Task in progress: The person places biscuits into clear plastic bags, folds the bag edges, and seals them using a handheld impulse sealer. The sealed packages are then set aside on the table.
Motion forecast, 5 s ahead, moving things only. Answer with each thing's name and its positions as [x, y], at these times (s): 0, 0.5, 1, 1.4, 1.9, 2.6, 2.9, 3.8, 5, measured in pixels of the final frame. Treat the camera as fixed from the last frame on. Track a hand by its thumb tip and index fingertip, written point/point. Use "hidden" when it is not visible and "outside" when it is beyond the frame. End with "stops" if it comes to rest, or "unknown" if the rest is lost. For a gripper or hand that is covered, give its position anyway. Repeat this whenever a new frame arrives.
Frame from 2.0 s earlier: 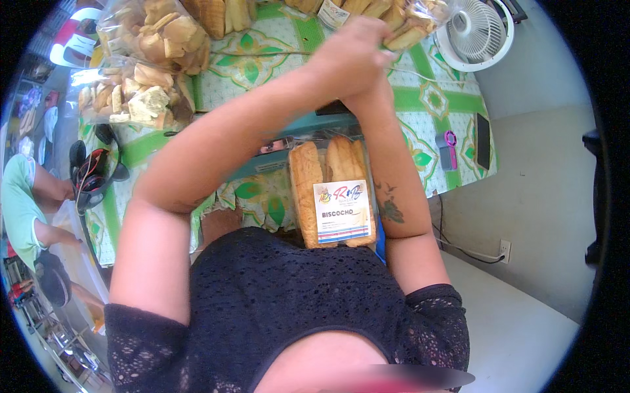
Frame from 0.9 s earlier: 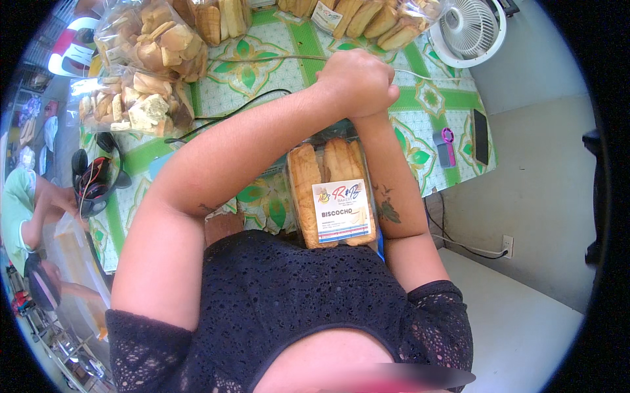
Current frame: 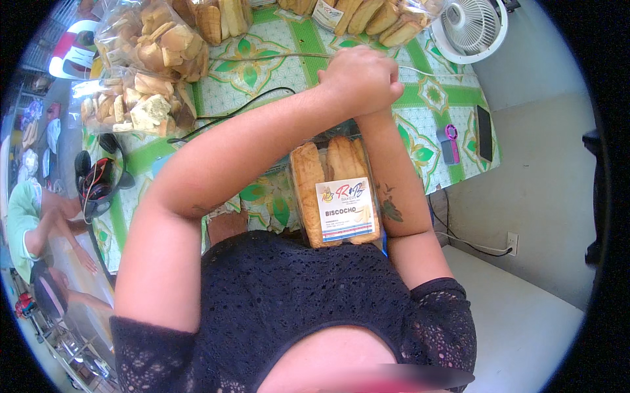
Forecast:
clear bag of biscocho biscuits with white label: [335, 191] [335, 191] [334, 190] [334, 189] [335, 186] [336, 205] [325, 202] stops
teal impulse sealer: [282, 157] [262, 148] [262, 148] [264, 147] [262, 144] [274, 131] stops
left hand: [398, 88]/[391, 73] [276, 157]/[283, 180] [310, 154]/[321, 166] [311, 145]/[321, 160] [315, 150]/[323, 165] [321, 240]/[301, 155] [313, 244]/[290, 163] [307, 217]/[290, 206] [284, 222]/[259, 200]

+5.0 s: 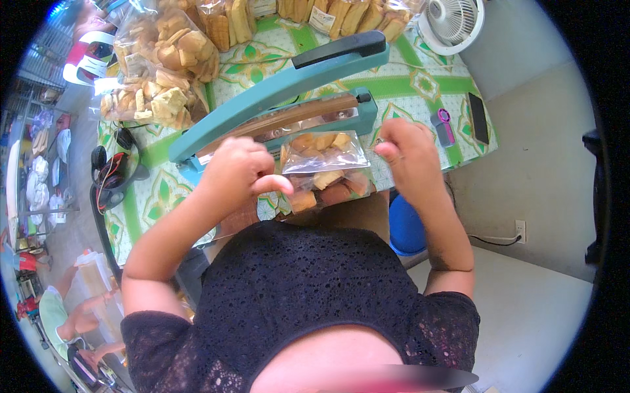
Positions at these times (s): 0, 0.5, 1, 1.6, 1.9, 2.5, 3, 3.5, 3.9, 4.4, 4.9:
clear bag of biscocho biscuits with white label: [326, 173] [311, 178] [127, 281] [159, 306] [170, 284] hidden hidden hidden hidden hidden hidden
clear bag of biscocho biscuits with white label: [228, 23] [228, 23] [228, 23] [228, 23] [228, 23] [228, 23] [246, 11] [466, 63] [383, 166] [328, 168] [326, 168]
left hand: [290, 190]/[267, 174] [275, 199]/[292, 184] [95, 316]/[100, 312] [140, 294]/[145, 289] [126, 296]/[128, 289] [209, 21]/outside outside unknown
right hand: [369, 145]/[381, 133] [399, 194]/[353, 127] [317, 234]/[298, 148] [288, 212]/[282, 153] [286, 201]/[283, 152] [315, 195]/[311, 141] [340, 177]/[338, 129] [443, 177]/[503, 125] [381, 209]/[412, 132] [361, 182]/[370, 131] [347, 221]/[379, 190]

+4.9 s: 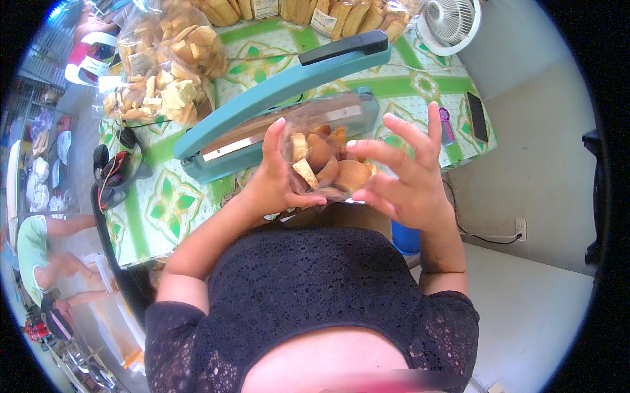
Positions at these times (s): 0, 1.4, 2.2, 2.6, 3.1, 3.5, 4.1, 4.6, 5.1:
clear bag of biscocho biscuits with white label: [330, 165] [330, 179] [330, 168] [337, 176] [309, 185] [307, 181] [308, 171] [307, 176] [313, 174]
left hand: [322, 204]/[278, 119] [288, 134]/[302, 136] [287, 205]/[276, 136] [275, 225]/[287, 143] [245, 162]/[286, 154] [247, 161]/[283, 164] [258, 176]/[278, 165] [263, 207]/[256, 142] [257, 199]/[257, 140]
right hand: [353, 214]/[384, 184] [354, 142]/[354, 132] [365, 131]/[383, 150] [410, 117]/[380, 136] [352, 186]/[324, 159] [355, 189]/[324, 168] [353, 147]/[344, 126] [355, 199]/[333, 168] [352, 202]/[339, 170]

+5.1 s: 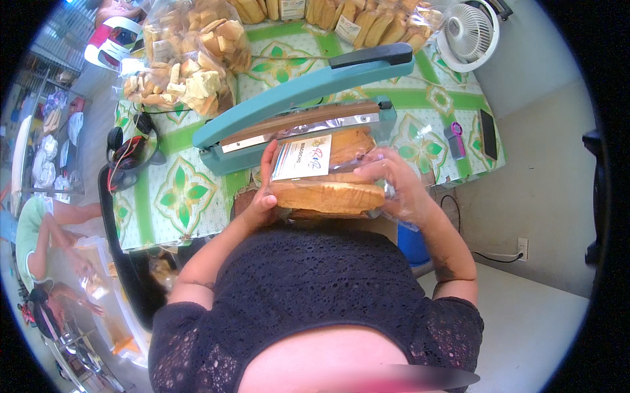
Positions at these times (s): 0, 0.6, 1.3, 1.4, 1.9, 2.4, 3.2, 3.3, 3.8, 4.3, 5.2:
clear bag of biscocho biscuits with white label: [330, 175] [326, 179] [345, 171] [333, 170] [322, 173] [322, 173] [331, 179] [332, 177] [329, 159] [311, 177] [295, 172]
left hand: [275, 193]/[277, 137] [274, 188]/[283, 140] [282, 208]/[307, 154] [290, 208]/[307, 141] [279, 219]/[279, 129] [279, 155]/[303, 130] [290, 137]/[294, 140] [291, 135]/[295, 138] [293, 116]/[295, 113] [272, 116]/[275, 114] [252, 135]/[251, 149]
right hand: [365, 205]/[357, 172] [366, 192]/[354, 163] [385, 148]/[385, 145] [377, 184]/[376, 188] [391, 182]/[390, 136] [357, 153]/[342, 130] [366, 146]/[368, 136] [368, 145]/[370, 132] [356, 129]/[351, 125] [339, 121]/[331, 125] [323, 124]/[315, 127]

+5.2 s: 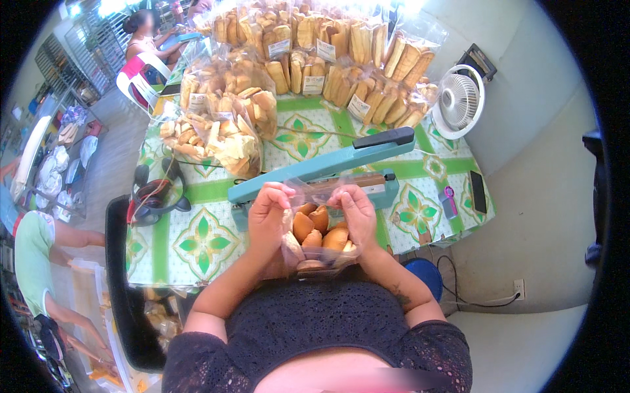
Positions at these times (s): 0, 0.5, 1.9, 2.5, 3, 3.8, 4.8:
clear bag of biscocho biscuits with white label: [320, 231] [352, 230] [347, 231] [350, 236] stops
left hand: [287, 198]/[286, 208] [326, 202]/[331, 200] [332, 234]/[325, 230] [323, 213]/[324, 220] [336, 261]/[336, 229] [332, 230]/[325, 217] [332, 226]/[331, 227]
right hand: [343, 193]/[337, 195] [375, 203]/[374, 199] [371, 245]/[373, 235] [373, 208]/[373, 209] [367, 265]/[366, 226] [368, 237]/[366, 229] [359, 234]/[360, 218]

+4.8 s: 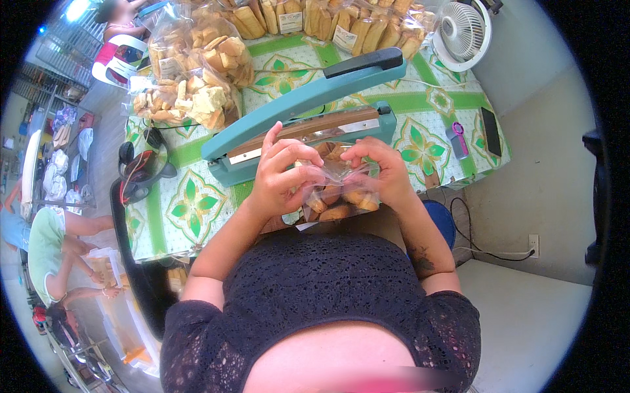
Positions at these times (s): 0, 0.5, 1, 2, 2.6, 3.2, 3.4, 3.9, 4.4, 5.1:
left hand: [314, 172]/[311, 174] [317, 164]/[295, 152] [301, 170]/[296, 177] [302, 195]/[311, 175] [316, 184]/[315, 173] [322, 180]/[312, 161] [332, 178]/[324, 162] [320, 176]/[309, 141] [330, 174]/[312, 146] [311, 177]/[303, 167]
right hand: [348, 179]/[347, 160] [346, 169]/[348, 163] [343, 169]/[347, 162] [342, 168]/[348, 161] [367, 221]/[373, 189] [354, 178]/[346, 172] [352, 180]/[346, 172] [348, 178]/[345, 173] [346, 178]/[355, 167] [354, 173]/[359, 167]

